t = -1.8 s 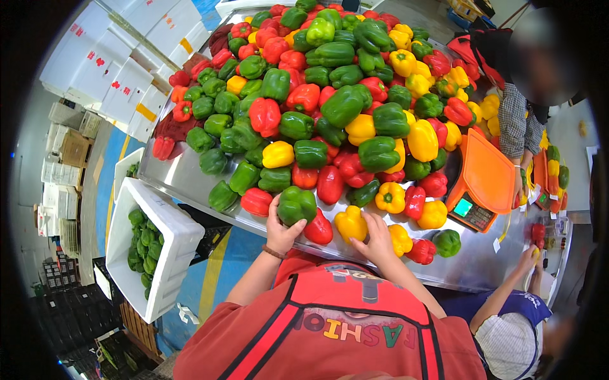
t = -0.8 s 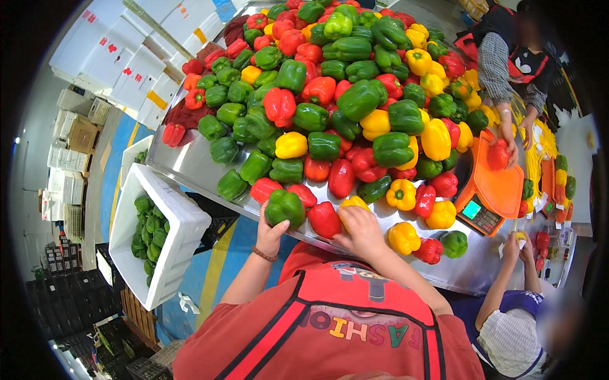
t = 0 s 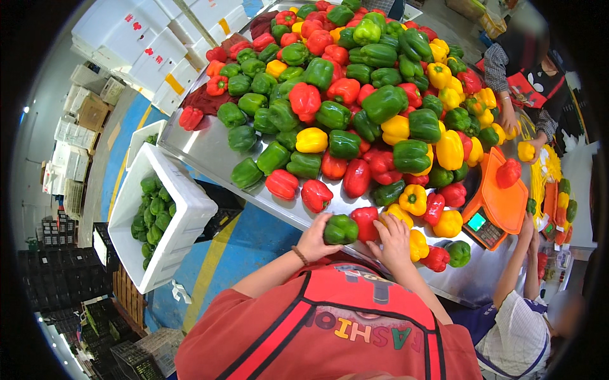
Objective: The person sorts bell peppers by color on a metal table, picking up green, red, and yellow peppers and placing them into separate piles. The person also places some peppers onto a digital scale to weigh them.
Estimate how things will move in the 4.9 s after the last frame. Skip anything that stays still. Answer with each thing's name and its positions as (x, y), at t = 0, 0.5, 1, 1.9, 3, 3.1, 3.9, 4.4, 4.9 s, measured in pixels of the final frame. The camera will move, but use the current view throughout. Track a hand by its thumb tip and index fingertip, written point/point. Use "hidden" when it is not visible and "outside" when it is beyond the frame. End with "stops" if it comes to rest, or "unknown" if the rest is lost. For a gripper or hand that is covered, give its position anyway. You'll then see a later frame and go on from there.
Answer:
round green bell pepper: (340, 230) (350, 208) stops
smooth red bell pepper: (365, 223) (380, 219) stops
blocky yellow bell pepper: (397, 218) (400, 221) (397, 219) (378, 225) (390, 240) (390, 241) (391, 222) (400, 219) (403, 222)
left hand: (340, 246)/(332, 214) (349, 225)/(340, 190) (387, 232)/(383, 194) (375, 217)/(377, 189) (343, 193)/(336, 192) (346, 195)/(339, 191) (336, 176)/(325, 138) (346, 166)/(339, 137) (352, 156)/(346, 128)
right hand: (371, 243)/(378, 221) (394, 236)/(412, 212) (391, 240)/(409, 224) (373, 248)/(395, 212) (382, 259)/(407, 228) (382, 259)/(407, 229) (383, 239)/(407, 213) (391, 232)/(415, 211) (394, 235)/(416, 216)

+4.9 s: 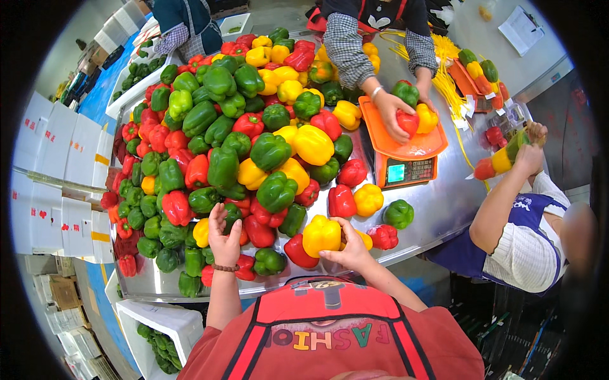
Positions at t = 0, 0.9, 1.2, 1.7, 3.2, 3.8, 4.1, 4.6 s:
blocky yellow bell pepper: (322, 237) (417, 120) stops
blocky green bell pepper: (277, 191) (277, 191) (277, 191) (284, 193) (242, 203) stops
elongated green bell pepper: (220, 82) (220, 82) (220, 82) (220, 82) (207, 92) (349, 169) (413, 134) (406, 135)
long glossy green bell pepper: (223, 168) (223, 168) (223, 168) (219, 168) (205, 167) stops
left hand: (239, 222)/(219, 204) (239, 228)/(219, 212) (238, 218)/(217, 201) (229, 182)/(204, 168) (243, 234)/(218, 220) (247, 226)/(227, 209) (255, 214)/(239, 196) (251, 213)/(238, 196)
right hand: (321, 254)/(330, 221) (399, 133)/(424, 121) (299, 192)/(305, 170) (287, 212)/(300, 178) (205, 107)/(215, 75) (369, 174)/(364, 149) (411, 138)/(424, 121) (421, 201)/(426, 196)

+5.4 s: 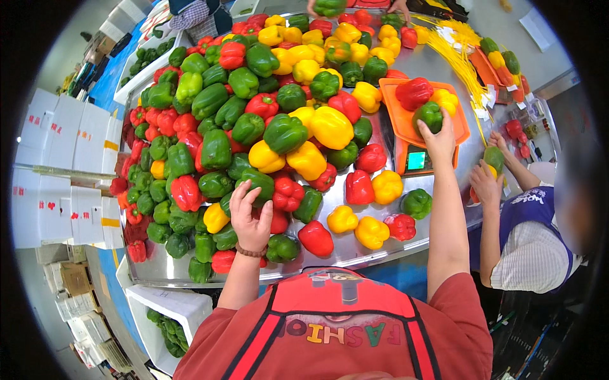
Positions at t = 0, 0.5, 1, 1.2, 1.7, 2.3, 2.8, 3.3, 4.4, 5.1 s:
elongated green bell pepper: (428, 119) (323, 227) (312, 222) (313, 222) (316, 219) (321, 219) (321, 218) (321, 217) (293, 229) (293, 231)
small bright green bell pepper: (416, 203) (416, 203) (416, 203) (417, 203) (437, 171) (430, 122) (430, 122) (430, 122) (431, 118) (324, 200)
lobed dark green bell pepper: (329, 6) (329, 6) (329, 6) (329, 6) (329, 6) (396, 102) (361, 162) (370, 187) (433, 189) (433, 189)
left hand: (269, 204)/(258, 190) (331, 248)/(313, 207) (322, 241)/(302, 202) (322, 240)/(303, 203) (326, 237)/(305, 200) (329, 237)/(310, 200) unknown
right hand: (421, 123)/(444, 111) (328, 242)/(335, 207) (420, 210)/(435, 195) (412, 212)/(430, 193) (432, 176)/(448, 159) (398, 114)/(413, 85) (359, 182)/(376, 146) (365, 205)/(388, 177) (426, 115)/(448, 104) (341, 210)/(341, 178)

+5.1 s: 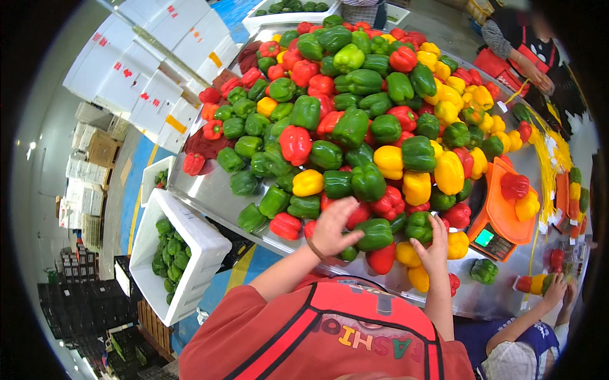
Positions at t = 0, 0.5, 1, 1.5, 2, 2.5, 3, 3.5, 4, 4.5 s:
dark green bell pepper: (309, 47) (309, 47) (330, 35) (331, 94) stops
large dark green bell pepper: (334, 39) (334, 39) (334, 39) (334, 39) (313, 43) (336, 56) (443, 186) (516, 217) (514, 211) (514, 211)
left hand: (360, 232)/(354, 201) (341, 84)/(327, 60) (333, 47)/(310, 32) (320, 87)/(318, 80) (315, 54)/(292, 33) (302, 53)/(337, 55) (402, 177)/(427, 185) (398, 199)/(404, 199) (384, 208)/(388, 203) (386, 213)/(391, 205)
right hand: (413, 242)/(430, 216) (418, 242)/(434, 224) (420, 240)/(433, 226) (422, 233)/(431, 221) (421, 237)/(431, 223) (427, 228)/(435, 212) (425, 216)/(458, 183) (505, 219)/(525, 223) (479, 276)/(491, 279) (469, 271)/(489, 270)

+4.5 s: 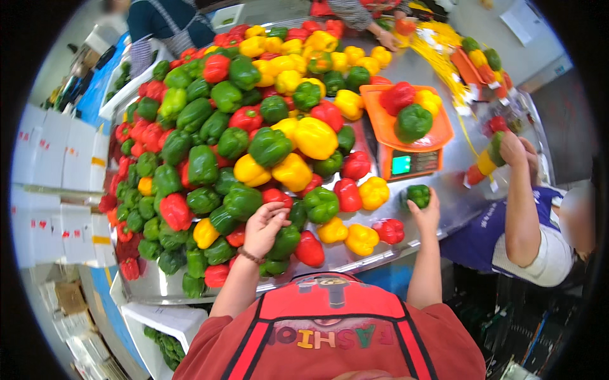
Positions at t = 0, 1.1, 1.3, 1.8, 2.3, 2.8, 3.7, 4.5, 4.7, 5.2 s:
ribbed green bell pepper: (270, 147) (270, 144) (272, 151) (282, 158) (271, 147) stops
long glossy green bell pepper: (203, 165) (203, 165) (203, 165) (204, 164) (246, 202) (257, 210) (248, 250) (268, 228) (279, 215) (302, 202)
left hand: (282, 214)/(284, 203) (256, 219)/(235, 199) (255, 221)/(235, 208) (222, 185)/(194, 172) (226, 209)/(224, 186) (256, 231)/(225, 203) (205, 265)/(205, 268) (240, 255)/(201, 236) (261, 247)/(226, 217) (303, 219)/(291, 187)
right hand: (411, 202)/(431, 187) (275, 160)/(282, 123) (276, 169)/(282, 132) (282, 174)/(295, 140) (272, 205)/(273, 165) (268, 221)/(273, 180) (264, 265)/(255, 217) (279, 249)/(278, 205) (286, 235)/(286, 195) (416, 140)/(441, 123)

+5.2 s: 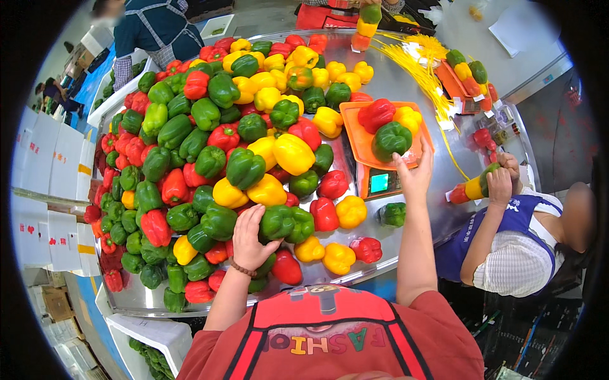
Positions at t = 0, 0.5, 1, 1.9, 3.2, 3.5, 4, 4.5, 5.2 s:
blocky yellow bell pepper: (407, 120) (407, 120) (407, 120) (434, 198) (434, 190) stops
large dark green bell pepper: (392, 141) (438, 168) (449, 192) stops
long glossy green bell pepper: (276, 222) (275, 222) (275, 222) (274, 221) (274, 214) (305, 238) (405, 143) (408, 138) (408, 138)
lobed red bell pepper: (376, 115) (376, 115) (376, 115) (376, 115) (440, 215) stops
left hand: (279, 238)/(265, 208) (277, 238)/(262, 207) (277, 238)/(263, 207) (276, 237)/(261, 206) (282, 235)/(258, 200) (308, 258)/(289, 217) (238, 253)/(233, 253) (220, 254)/(184, 235) (211, 242)/(184, 224)
right hand: (393, 156)/(420, 139) (427, 172)/(457, 167) (425, 159)/(445, 142) (425, 199)/(445, 188) (440, 208)/(458, 208) (335, 251)/(341, 209) (401, 142)/(420, 131) (324, 129)/(336, 116) (323, 119)/(332, 121)

